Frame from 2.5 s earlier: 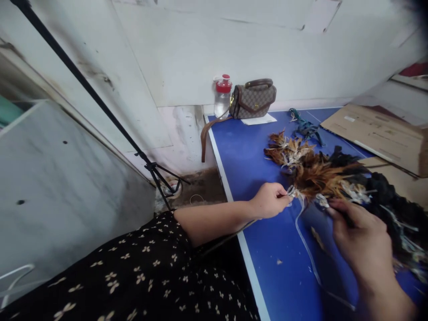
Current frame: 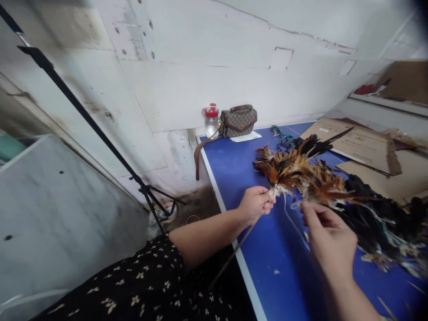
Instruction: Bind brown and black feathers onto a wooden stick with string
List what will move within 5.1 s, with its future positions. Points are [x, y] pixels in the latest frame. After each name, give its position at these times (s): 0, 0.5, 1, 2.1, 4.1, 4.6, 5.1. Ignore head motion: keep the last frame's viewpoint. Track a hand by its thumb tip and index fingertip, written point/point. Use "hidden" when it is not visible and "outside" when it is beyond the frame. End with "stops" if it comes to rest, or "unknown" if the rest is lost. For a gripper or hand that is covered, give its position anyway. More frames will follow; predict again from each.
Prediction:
wooden stick with bound brown and black feathers: [282, 178] [294, 194] [305, 194] [309, 188] outside outside [349, 227]
white string: [296, 226] [352, 291] [354, 291] [358, 300] hidden [330, 276] [400, 241]
small brown feather tuft: [320, 193] [298, 199] hidden hidden hidden hidden hidden
left hand: [280, 193]/[271, 198] [293, 201]/[279, 208] [298, 205]/[286, 210] [306, 197]/[288, 198] outside/[328, 290] [301, 300]/[308, 301] [323, 230]/[318, 230]
right hand: [304, 201]/[304, 204] [285, 206]/[285, 212] [292, 209]/[292, 210] [305, 213]/[301, 213] unknown

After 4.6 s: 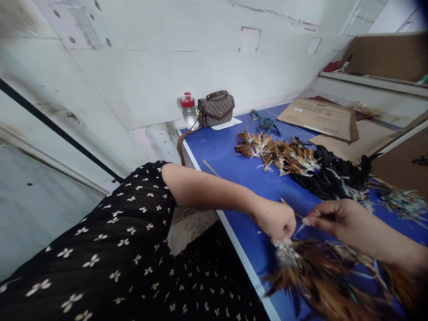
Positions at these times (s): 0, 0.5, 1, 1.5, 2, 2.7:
wooden stick with bound brown and black feathers: [304, 263] [311, 184] [316, 189] [319, 195] [324, 200] [317, 190]
white string: [299, 225] [344, 186] [356, 188] [358, 196] [377, 201] [363, 194]
left hand: [277, 246]/[280, 244] [293, 192]/[288, 192] [306, 200]/[293, 202] [310, 203]/[295, 204] [304, 208]/[298, 218] [308, 213]/[293, 214]
right hand: [317, 196]/[322, 211] [302, 209]/[305, 213] [302, 213]/[299, 219] [308, 215]/[315, 230] [311, 212]/[319, 229] [309, 210]/[307, 215]

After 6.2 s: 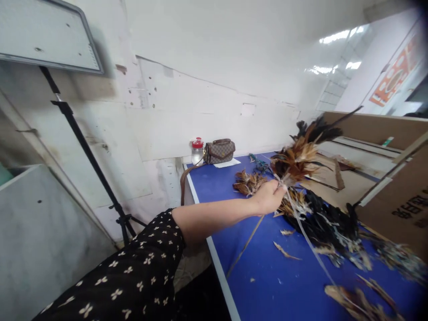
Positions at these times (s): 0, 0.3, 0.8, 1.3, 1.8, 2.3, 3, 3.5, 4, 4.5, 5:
wooden stick with bound brown and black feathers: [309, 190] [330, 203] [321, 218] [316, 228] [310, 221] [319, 226] [317, 224] [313, 225] [319, 232] [333, 234] [336, 236]
white string: [309, 261] [308, 277] [298, 293] [301, 285] [295, 290] [296, 300] [298, 309] [291, 309] [292, 309] [296, 311] [298, 312]

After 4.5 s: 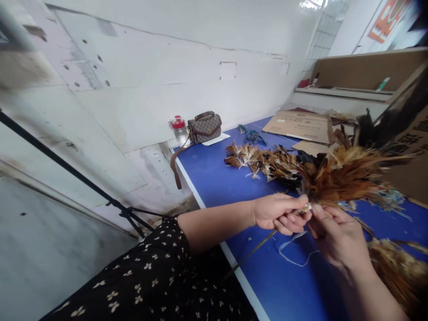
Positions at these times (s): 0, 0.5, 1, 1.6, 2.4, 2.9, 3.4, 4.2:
wooden stick with bound brown and black feathers: [322, 187] [326, 189] [332, 190] [330, 188] hidden hidden [344, 195] [344, 194]
white string: [288, 257] [290, 257] [292, 258] [294, 257] hidden hidden [300, 254] [300, 255]
small brown feather tuft: hidden hidden hidden hidden hidden [259, 163] [313, 196] [330, 199]
left hand: [318, 197]/[302, 218] [306, 208]/[303, 205] [326, 206]/[297, 204] [334, 207]/[309, 210] [280, 195]/[278, 200] [260, 176]/[256, 174] [313, 204]/[299, 212] [344, 213]/[320, 218]

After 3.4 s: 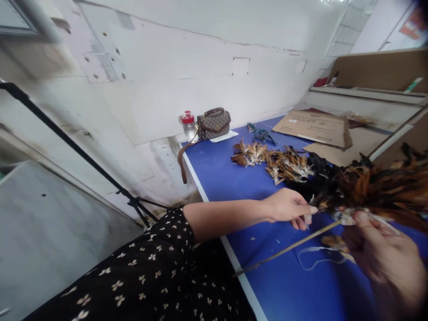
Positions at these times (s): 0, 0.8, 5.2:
wooden stick with bound brown and black feathers: [361, 203] [361, 202] [331, 198]
small brown feather tuft: [325, 202] [345, 206] hidden
left hand: [324, 210]/[308, 217] [361, 223]/[331, 225] [319, 215]/[309, 210]
right hand: [350, 213]/[362, 230] [342, 211]/[348, 227] [319, 207]/[323, 225]

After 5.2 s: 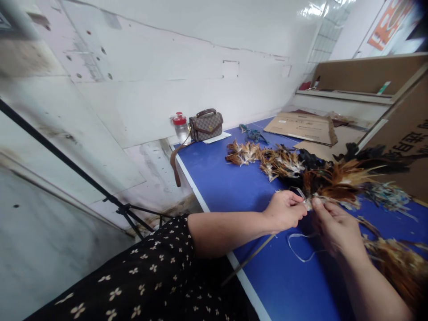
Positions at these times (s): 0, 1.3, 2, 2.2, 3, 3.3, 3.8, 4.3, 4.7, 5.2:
wooden stick with bound brown and black feathers: [322, 189] [330, 189] [337, 193] [338, 192] [338, 192] [339, 192] [336, 192] [335, 193] [332, 191] [325, 195]
small brown feather tuft: hidden hidden hidden hidden [277, 168] [280, 168] [292, 171] [333, 197] [334, 195] hidden
left hand: [312, 207]/[302, 202] [324, 207]/[306, 200] [335, 213]/[314, 205] [339, 213]/[314, 205] unknown
right hand: [311, 198]/[316, 215] [316, 198]/[326, 214] [326, 203]/[340, 224] [325, 203]/[338, 222] [327, 204]/[339, 220] [327, 203]/[341, 220] [324, 202]/[334, 217] [323, 203]/[329, 216] [317, 203]/[324, 217] [311, 207]/[313, 215]

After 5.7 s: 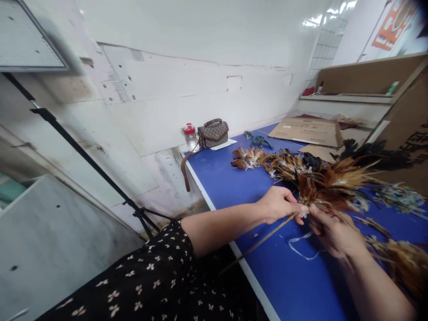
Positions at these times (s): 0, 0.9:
left hand: [321, 210]/[297, 205] [309, 210]/[298, 217]

